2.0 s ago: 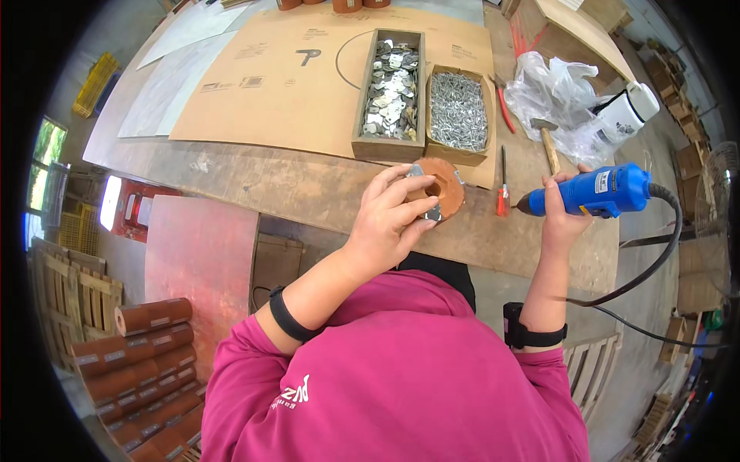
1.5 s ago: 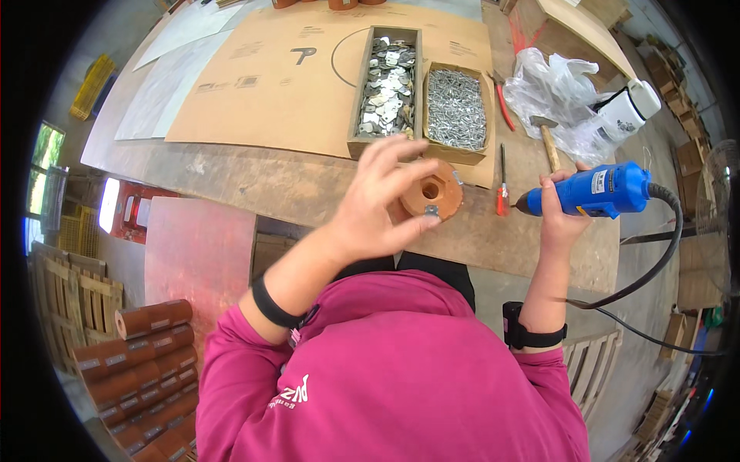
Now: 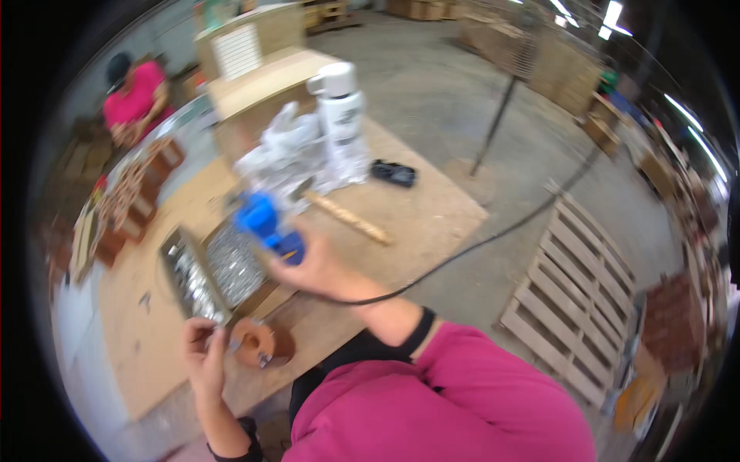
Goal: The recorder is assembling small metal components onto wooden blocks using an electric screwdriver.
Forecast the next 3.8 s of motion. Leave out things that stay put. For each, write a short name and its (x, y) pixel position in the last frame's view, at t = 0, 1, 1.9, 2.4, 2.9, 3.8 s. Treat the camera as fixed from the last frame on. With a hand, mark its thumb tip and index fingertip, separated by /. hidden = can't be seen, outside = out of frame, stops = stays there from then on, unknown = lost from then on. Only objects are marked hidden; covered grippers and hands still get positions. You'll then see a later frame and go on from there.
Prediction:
blue electric screwdriver: (267, 228) (280, 318) (233, 311) (224, 304) (208, 297) (199, 295)
small metal plate: (265, 359) (265, 359) (271, 352) (272, 350) (274, 346) (276, 343)
small screw: hidden (276, 364) (226, 378) (227, 379) hidden hidden
left hand: (219, 331)/(213, 328) (278, 371)/(271, 367) (272, 361)/(264, 341) (280, 358)/(265, 340) (288, 351)/(261, 337) (283, 348)/(264, 340)
right hand: (278, 263)/(280, 224) (283, 322)/(235, 244) (221, 329)/(192, 260) (214, 330)/(190, 270) (204, 332)/(182, 282) (200, 332)/(177, 286)

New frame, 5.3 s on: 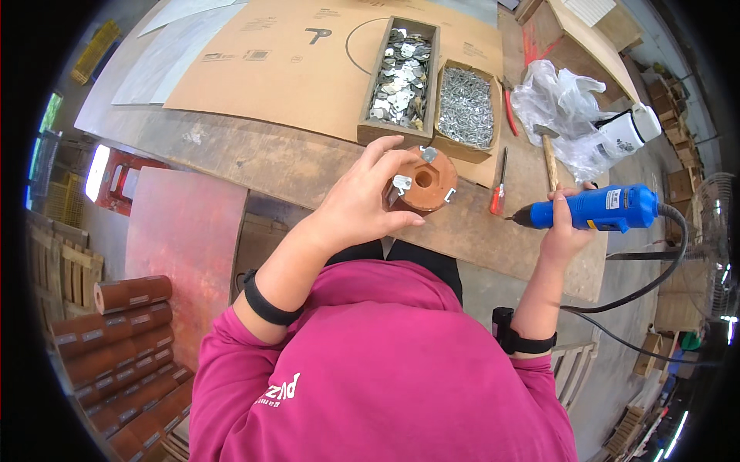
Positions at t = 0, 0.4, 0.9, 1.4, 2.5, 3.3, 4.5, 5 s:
blue electric screwdriver: (592, 209) (611, 206) (540, 183) (558, 152) (568, 184) (558, 170) (619, 198) (598, 221)
brown cylindrical wooden block: (423, 181) (427, 178) (449, 171) (454, 172) (423, 186) (429, 181) (436, 175) (440, 182)
small metal plate: (401, 184) hidden hidden hidden hidden hidden hidden (420, 164)
left hand: (414, 219)/(416, 159) (434, 215)/(430, 161) (455, 206)/(444, 156) (454, 204)/(444, 150) (429, 217)/(421, 174) (432, 213)/(424, 172) (440, 208)/(427, 180) (447, 174)/(442, 140)
right hand: (561, 195)/(586, 184) (586, 194)/(581, 177) (605, 167)/(604, 142) (584, 133)/(574, 110) (550, 170)/(585, 98) (539, 159)/(556, 88) (620, 185)/(641, 155) (577, 202)/(601, 194)

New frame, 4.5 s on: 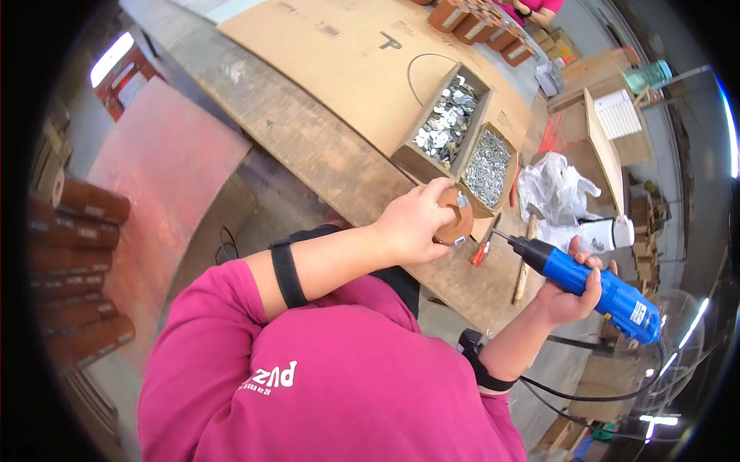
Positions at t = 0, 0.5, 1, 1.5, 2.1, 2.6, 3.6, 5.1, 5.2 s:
blue electric screwdriver: (590, 284) (559, 299) (556, 297) (558, 299) (556, 301) (557, 301) (555, 291) (584, 302) (594, 307)
brown cylindrical wooden block: (452, 217) (455, 225) (455, 225) (455, 225) (458, 219) (454, 213) (460, 212) (473, 221) (473, 221)
small metal plate: hidden (448, 204) (448, 204) hidden hidden (448, 188) stops
small metal plate: hidden hidden hidden hidden (458, 239) (445, 228) stops
left hand: (442, 246)/(443, 218) (465, 220)/(473, 192) (429, 144)/(429, 134) (470, 214)/(476, 210) (437, 246)/(459, 226) (426, 240)/(452, 218) (432, 236)/(453, 213) (479, 175)/(482, 174) (470, 188)/(479, 185)
right hand: (595, 275)/(616, 259) (548, 279)/(567, 279) (544, 276)/(565, 276) (542, 275)/(565, 276) (541, 275)/(565, 276) (543, 277)/(565, 278) (529, 264)/(557, 265) (575, 282)/(594, 273) (587, 289)/(609, 274)

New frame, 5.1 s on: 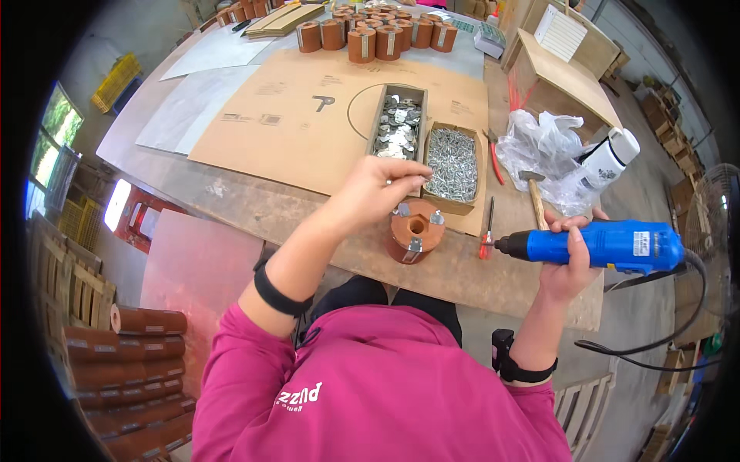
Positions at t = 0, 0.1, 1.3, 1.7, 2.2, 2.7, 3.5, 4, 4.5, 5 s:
blue electric screwdriver: (595, 247) (601, 249) (574, 256) (566, 220) (547, 190) (530, 157) (521, 149) (582, 204) (577, 231) (543, 251)
small screw: (429, 176) (425, 186) (421, 255) (412, 245) hidden hidden hidden hidden hidden hidden
left hand: (420, 182)/(427, 178) (414, 199)/(425, 190) (420, 263)/(417, 252) (418, 263)/(423, 241) (415, 262)/(422, 234) (422, 260)/(421, 229) (421, 257)/(418, 233) (415, 257)/(416, 233) (415, 256)/(405, 199) (411, 259)/(393, 216)
right hand: (572, 231)/(595, 209) (580, 234)/(605, 203) (543, 259)/(583, 182) (497, 221)/(536, 154) (459, 201)/(498, 146) (448, 180)/(477, 137) (437, 182)/(466, 132) (547, 205)/(571, 157) (562, 221)/(576, 207) (538, 240)/(535, 246)

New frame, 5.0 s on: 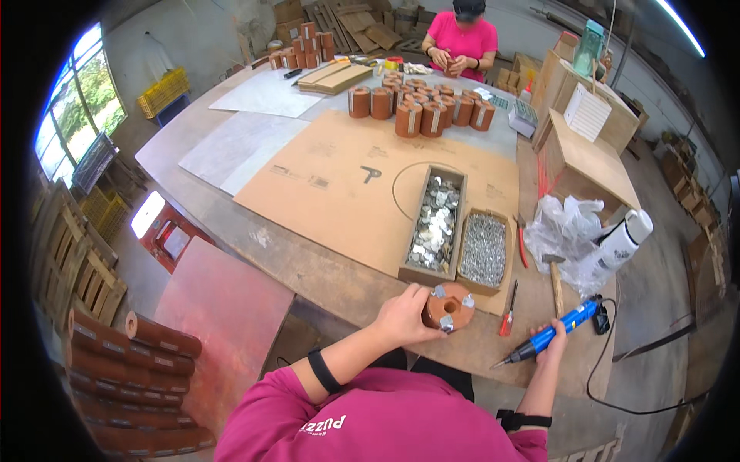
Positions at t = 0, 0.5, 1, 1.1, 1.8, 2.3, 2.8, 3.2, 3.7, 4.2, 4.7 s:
blue electric screwdriver: (557, 329) (555, 336) (569, 327) (572, 324) hidden hidden hidden hidden hidden (553, 329) (565, 330)
brown cylindrical wooden block: (447, 308) (397, 173) (419, 140) (417, 136) (427, 126) stops
brown cylindrical wooden block: (146, 330) (146, 330) (146, 330) (146, 330) (146, 330) (146, 330) (146, 329) (155, 323) (295, 284) (448, 316) (450, 313)
small metal plate: (438, 291) (383, 151) hidden hidden hidden hidden hidden hidden hidden hidden hidden
small metal plate: (446, 322) (398, 174) hidden hidden hidden hidden hidden hidden hidden hidden hidden
left hand: (440, 333)/(429, 294) (409, 196)/(390, 166) (424, 149)/(406, 136) (425, 143)/(406, 134) (373, 189)/(355, 164) (180, 339)/(161, 337) (157, 322)/(138, 320) (164, 315)/(148, 320) (306, 315)/(291, 284) (439, 340)/(445, 313) (325, 326)/(314, 295)
right hand: (553, 319)/(551, 324) (552, 327)/(549, 331) (552, 336)/(547, 339) (551, 337)/(547, 340) (552, 315)/(550, 314) (524, 277)/(521, 276) (538, 288)/(534, 287) (557, 305)/(552, 305) (563, 311)/(558, 312) (553, 317)/(549, 323) (567, 314)/(564, 318)

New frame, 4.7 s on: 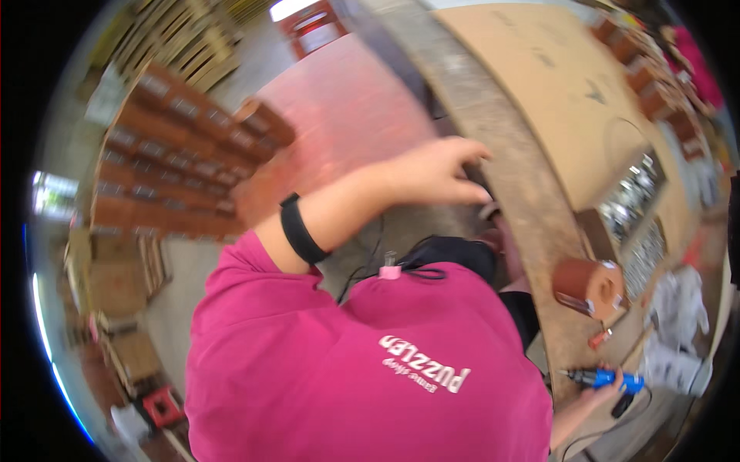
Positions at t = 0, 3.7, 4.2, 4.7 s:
blue electric screwdriver: (606, 379) hidden hidden (605, 353)
left hand: (481, 199)/(487, 158) (354, 310)/(375, 323) (338, 262)/(358, 276) (343, 254)/(363, 269)

